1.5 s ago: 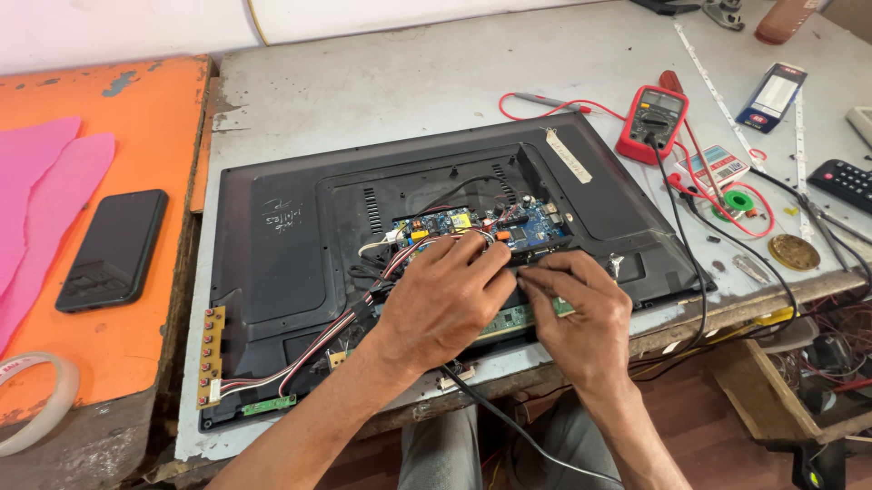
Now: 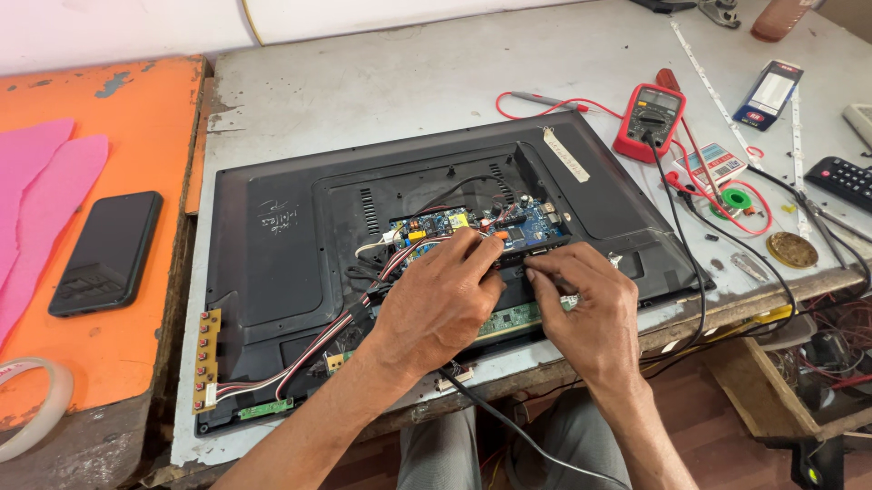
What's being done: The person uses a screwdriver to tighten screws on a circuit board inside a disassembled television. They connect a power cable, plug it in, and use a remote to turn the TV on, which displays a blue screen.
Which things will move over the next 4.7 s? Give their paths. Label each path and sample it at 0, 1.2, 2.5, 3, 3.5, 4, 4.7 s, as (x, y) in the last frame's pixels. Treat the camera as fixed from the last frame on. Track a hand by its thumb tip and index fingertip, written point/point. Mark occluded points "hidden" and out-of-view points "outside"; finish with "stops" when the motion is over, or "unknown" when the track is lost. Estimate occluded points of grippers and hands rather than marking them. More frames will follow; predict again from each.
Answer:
left hand: (485, 294)/(478, 288) (491, 283)/(480, 287) (485, 299)/(480, 294) (479, 302)/(497, 272) (489, 298)/(506, 271) (487, 302)/(496, 280) (456, 313)/(487, 297)
right hand: (534, 272)/(530, 257) (535, 280)/(529, 268) (517, 282)/(523, 277) (518, 290)/(519, 276) (524, 292)/(526, 274) (516, 296)/(519, 281) (514, 302)/(516, 292)

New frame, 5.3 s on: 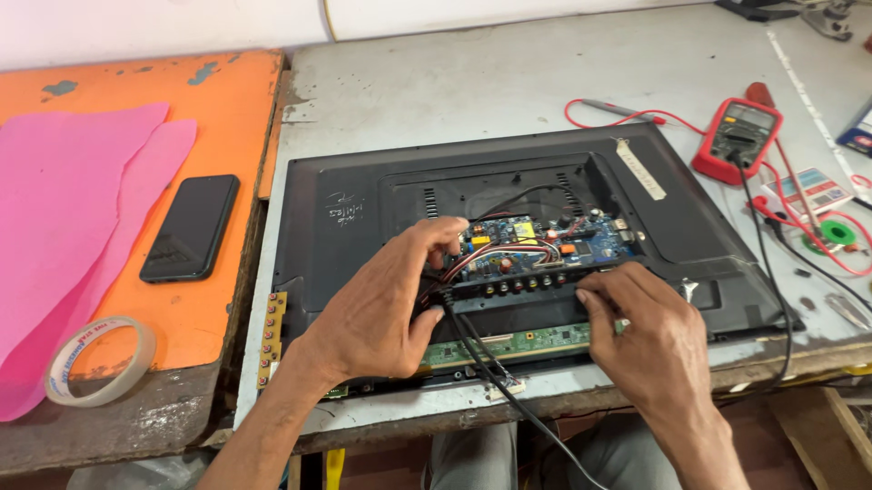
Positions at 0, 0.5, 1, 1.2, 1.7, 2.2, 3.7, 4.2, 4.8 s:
left hand: (442, 315)/(465, 230) (437, 305)/(454, 264) (431, 311)/(435, 282) (426, 310)/(423, 283) (423, 318)/(408, 291) (411, 323)/(402, 280) (419, 336)/(412, 299) (429, 328)/(419, 295) (467, 284)/(458, 258)
right hand: (586, 294)/(587, 287) (572, 274)/(571, 269) (569, 288)/(572, 286) (564, 288)/(567, 286) (554, 298)/(556, 299) (449, 390)/(450, 384) (490, 362)/(493, 359) (602, 340)/(606, 338) (675, 253)/(677, 249)

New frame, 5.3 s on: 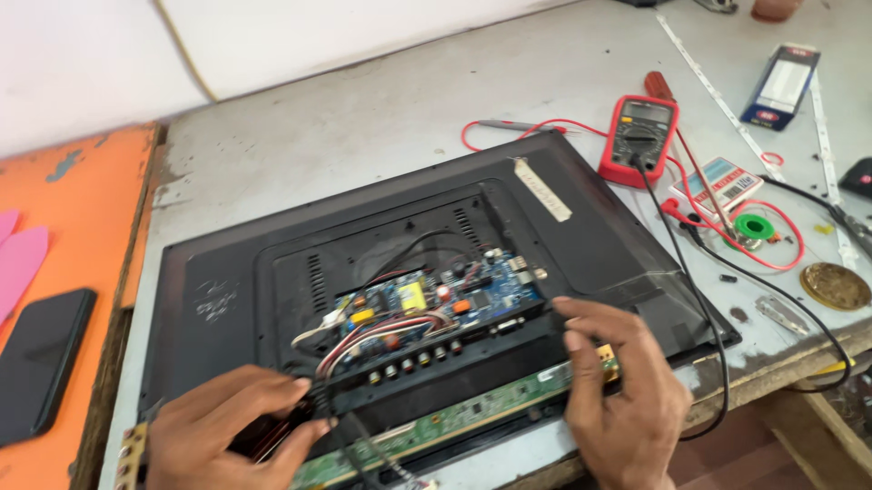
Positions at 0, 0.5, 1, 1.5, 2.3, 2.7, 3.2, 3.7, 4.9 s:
left hand: (321, 419)/(299, 388) (382, 355)/(383, 323) (327, 357)/(322, 320) (288, 387)/(265, 343) outside outside outside outside outside
right hand: (574, 326)/(578, 320) (610, 289)/(617, 298) (503, 306)/(507, 320) (558, 311)/(552, 307) (185, 366)/(169, 357) (237, 310)/(232, 289) (207, 340)/(199, 318) (154, 346)/(129, 319) (39, 465)/(13, 446)

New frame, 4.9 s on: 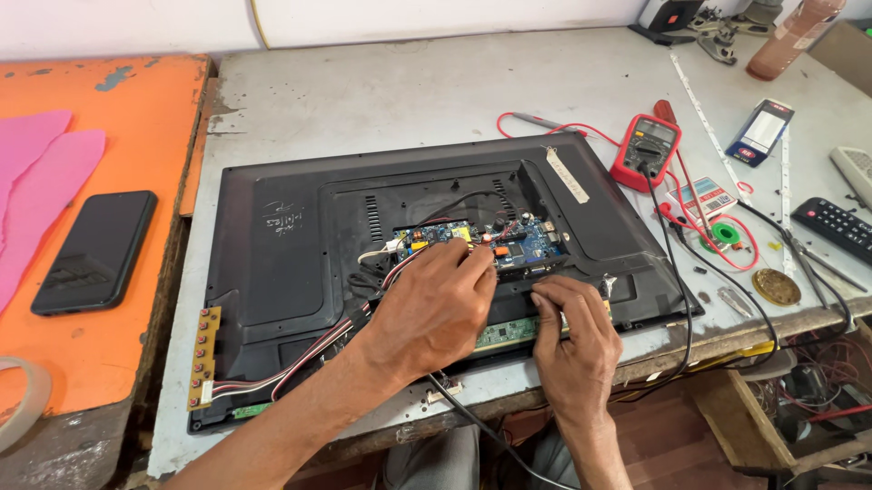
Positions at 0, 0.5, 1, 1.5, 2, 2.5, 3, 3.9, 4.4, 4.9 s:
left hand: (474, 296)/(477, 272) (481, 290)/(479, 266) (474, 290)/(470, 272) (469, 296)/(467, 273) (462, 306)/(461, 288) (454, 315)/(458, 284) (458, 299)/(460, 283) (452, 306)/(455, 285) (443, 318)/(449, 292) (427, 341)/(444, 322)
right hand: (539, 294)/(540, 287) (529, 292)/(528, 281) (518, 295)/(517, 283) (513, 293)/(511, 286) (505, 299)/(507, 294) (503, 303)/(505, 299) (512, 302)/(515, 296) (502, 303)/(498, 296) (486, 304)/(489, 301) (533, 303)/(533, 297)

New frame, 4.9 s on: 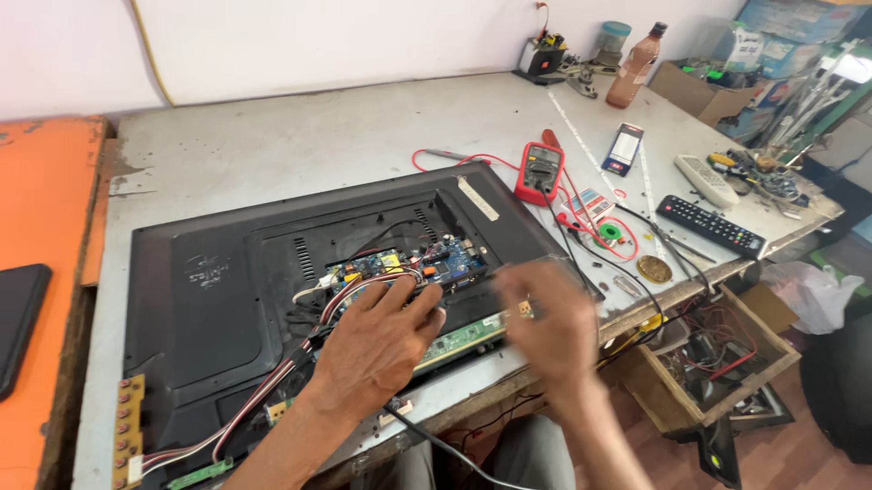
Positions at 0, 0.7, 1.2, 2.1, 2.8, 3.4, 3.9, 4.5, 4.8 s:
long screwdriver with orange-red handle: (570, 181) (565, 174) (578, 158) (544, 182) (527, 184) (497, 201) (514, 174) (493, 177) (482, 187)
right hand: (506, 283)/(505, 277) (573, 196)/(582, 195) (591, 168)/(596, 162) (478, 248)/(484, 238) (467, 254)/(469, 243) (439, 274)/(450, 258) (453, 261)/(438, 238) (438, 271)/(433, 255) (437, 279)/(423, 263)

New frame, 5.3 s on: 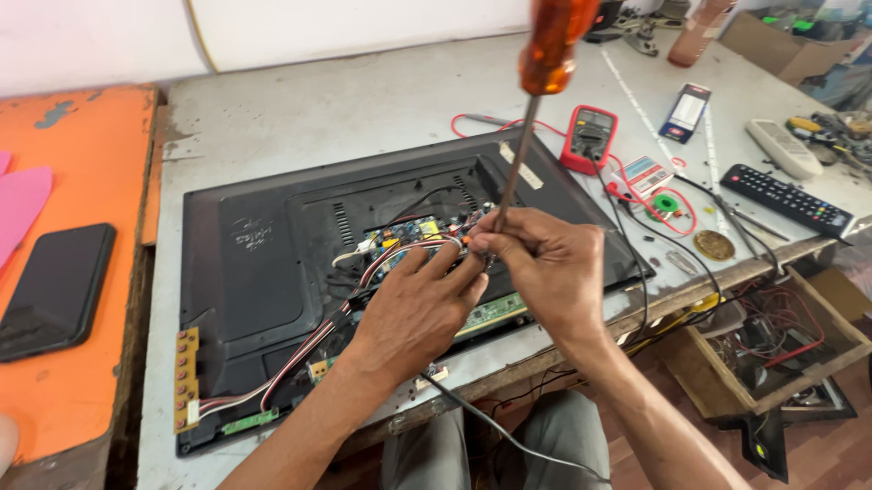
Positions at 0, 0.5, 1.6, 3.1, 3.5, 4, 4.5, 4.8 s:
long screwdriver with orange-red handle: (527, 129) (647, 106) (665, 165) (633, 167) stops
left hand: (462, 299)/(473, 273) (440, 307)/(457, 277) (340, 293)/(333, 253) (334, 311)/(338, 280) (330, 313)/(327, 290) (330, 311)/(324, 295) stops
right hand: (486, 235)/(483, 224) (533, 223)/(534, 201) (690, 198)/(692, 190) (687, 175)/(682, 173) (401, 289)/(394, 275) (376, 301)/(369, 289) (373, 307)/(358, 298) (371, 302)/(362, 291)

